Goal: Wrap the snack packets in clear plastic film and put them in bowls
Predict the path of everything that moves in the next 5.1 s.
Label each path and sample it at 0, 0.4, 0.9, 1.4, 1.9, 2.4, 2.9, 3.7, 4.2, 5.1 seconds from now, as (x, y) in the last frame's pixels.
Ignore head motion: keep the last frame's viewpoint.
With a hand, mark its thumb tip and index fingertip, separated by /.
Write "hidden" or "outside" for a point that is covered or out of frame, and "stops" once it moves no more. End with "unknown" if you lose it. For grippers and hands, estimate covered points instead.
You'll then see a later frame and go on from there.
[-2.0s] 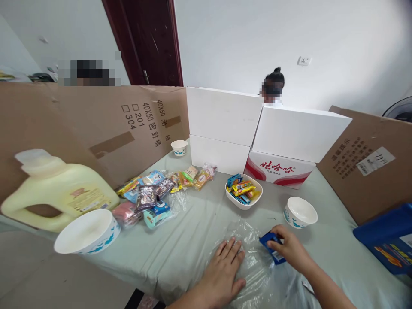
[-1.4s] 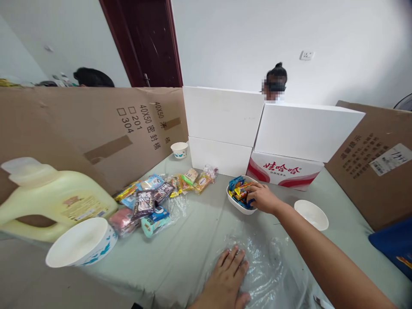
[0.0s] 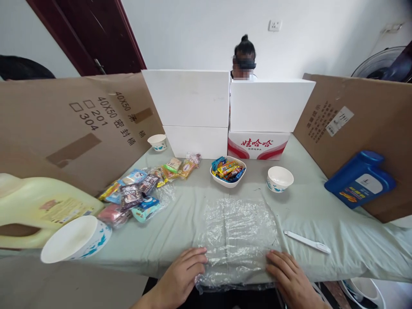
clear plastic film: (236, 240) (239, 231) (235, 219) (235, 225) (234, 225) (235, 227) (236, 218) (235, 217) (242, 240) (240, 225)
left hand: (194, 275)/(205, 279) (203, 225)/(206, 228) (203, 213)/(203, 213) (205, 214)/(205, 207) (229, 240)/(227, 213) (200, 246)/(206, 248) (204, 213)/(206, 213) (227, 217)/(227, 205) (234, 229)/(232, 218) (236, 236)/(240, 215)
right hand: (278, 280)/(263, 272) (273, 249)/(270, 250) (262, 217)/(262, 206) (266, 228)/(264, 216) (240, 232)/(245, 209) (268, 254)/(262, 238) (266, 218)/(264, 221) (236, 228)/(235, 209) (269, 273)/(264, 250) (242, 211)/(240, 210)

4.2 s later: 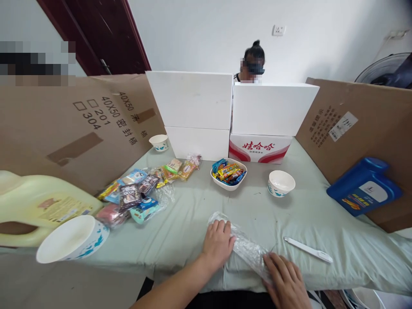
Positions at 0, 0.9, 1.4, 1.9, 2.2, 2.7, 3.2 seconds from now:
clear plastic film: (241, 245) (239, 230) (240, 229) (242, 225) (244, 231) (245, 240) (246, 245)
left hand: (233, 234)/(232, 222) (235, 241)/(239, 220) (236, 226)/(241, 222) (241, 232)/(245, 216) (237, 226)/(240, 213) (242, 235)/(244, 235) (241, 237)/(243, 239)
right hand: (268, 281)/(263, 257) (242, 215)/(240, 214) (246, 221)/(246, 209) (244, 253)/(240, 233) (246, 275)/(243, 249) (251, 263)/(243, 263) (255, 271)/(245, 270)

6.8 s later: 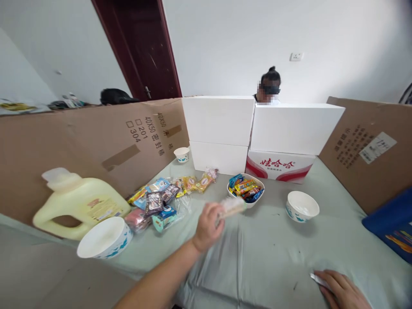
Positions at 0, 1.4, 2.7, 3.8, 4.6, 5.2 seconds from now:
green-edged snack packet: (231, 207) (259, 256) (263, 256) (251, 262) (245, 234) (267, 179)
clear plastic film: (230, 206) (251, 252) (264, 267) (259, 255) (257, 253) (266, 248)
left hand: (219, 215)/(224, 207) (225, 246)/(222, 249) (262, 272)/(269, 258) (249, 281)/(247, 238) (253, 284)/(250, 246) (247, 263)/(247, 254)

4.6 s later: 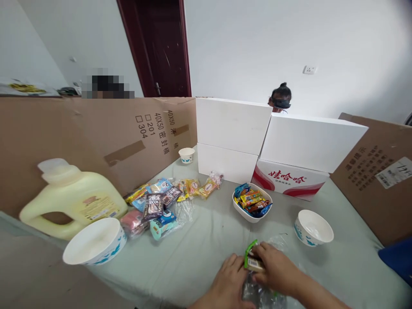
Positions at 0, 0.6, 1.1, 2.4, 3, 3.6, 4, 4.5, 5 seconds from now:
green-edged snack packet: (257, 259) (282, 196) (260, 187) (272, 200) stops
clear plastic film: (264, 279) (274, 273) (277, 262) (260, 274) (246, 292) (256, 308) (249, 300) (257, 302) (255, 302)
left hand: outside/(255, 268) (249, 287)/(250, 276) (250, 278)/(251, 277) (232, 258)/(239, 252) (230, 237)/(230, 237) (249, 297)/(253, 270) (252, 278)/(253, 251) outside outside
right hand: (258, 279)/(251, 256) (284, 204)/(277, 193) (254, 185)/(256, 182) outside outside (283, 268)/(274, 263) (265, 305)/(261, 267) outside outside

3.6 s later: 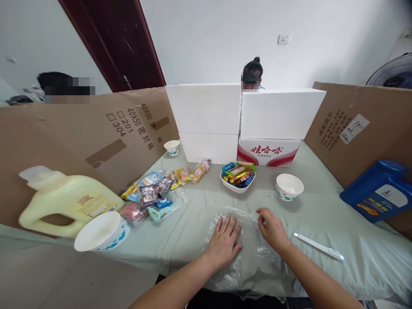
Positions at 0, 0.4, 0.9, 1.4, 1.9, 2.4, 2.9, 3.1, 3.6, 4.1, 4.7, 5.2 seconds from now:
clear plastic film: (246, 251) (240, 247) (244, 245) (242, 246) (244, 249) (246, 237) (244, 240) (244, 243) (245, 252) (241, 247) (235, 249) (237, 237)
left hand: (240, 245)/(242, 227) (241, 232)/(241, 214) (219, 299)/(225, 265) (209, 273)/(211, 278) outside/(227, 280) (212, 230)/(213, 235) (209, 230)/(208, 220) (208, 230)/(210, 222) (246, 267)/(248, 236) (252, 276)/(250, 233) (199, 268)/(209, 264) (205, 228)/(209, 224)
right hand: (265, 220)/(258, 219) (252, 247)/(248, 223) outside/(268, 258) (270, 307)/(256, 295) (282, 258)/(277, 257) (280, 238)/(280, 231) (282, 240)/(279, 229) (278, 243)/(274, 236) (282, 259)/(273, 247) (262, 248)/(258, 231) (274, 286)/(262, 273) (267, 234)/(263, 233)

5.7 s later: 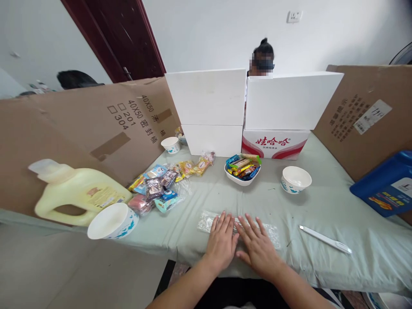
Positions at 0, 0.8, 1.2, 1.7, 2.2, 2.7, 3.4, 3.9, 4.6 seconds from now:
clear plastic film: (238, 229) (276, 263) (268, 257) (263, 234) (264, 239) (265, 239) (263, 241) (261, 229) (264, 226)
left hand: (235, 231)/(234, 218) (261, 244)/(268, 225) (264, 260)/(267, 257) (249, 257)/(264, 242) (254, 230)/(262, 232) (262, 234)/(267, 226) (262, 232)/(266, 230) (255, 233)/(266, 214) (253, 225)/(256, 221)
right hand: (238, 248)/(236, 224) (310, 308)/(299, 300) (285, 285)/(279, 293) (264, 220)/(261, 216) (264, 219)/(261, 213) (276, 262)/(271, 248) (266, 269)/(261, 247) (269, 230)/(263, 229) (272, 214)/(272, 211)

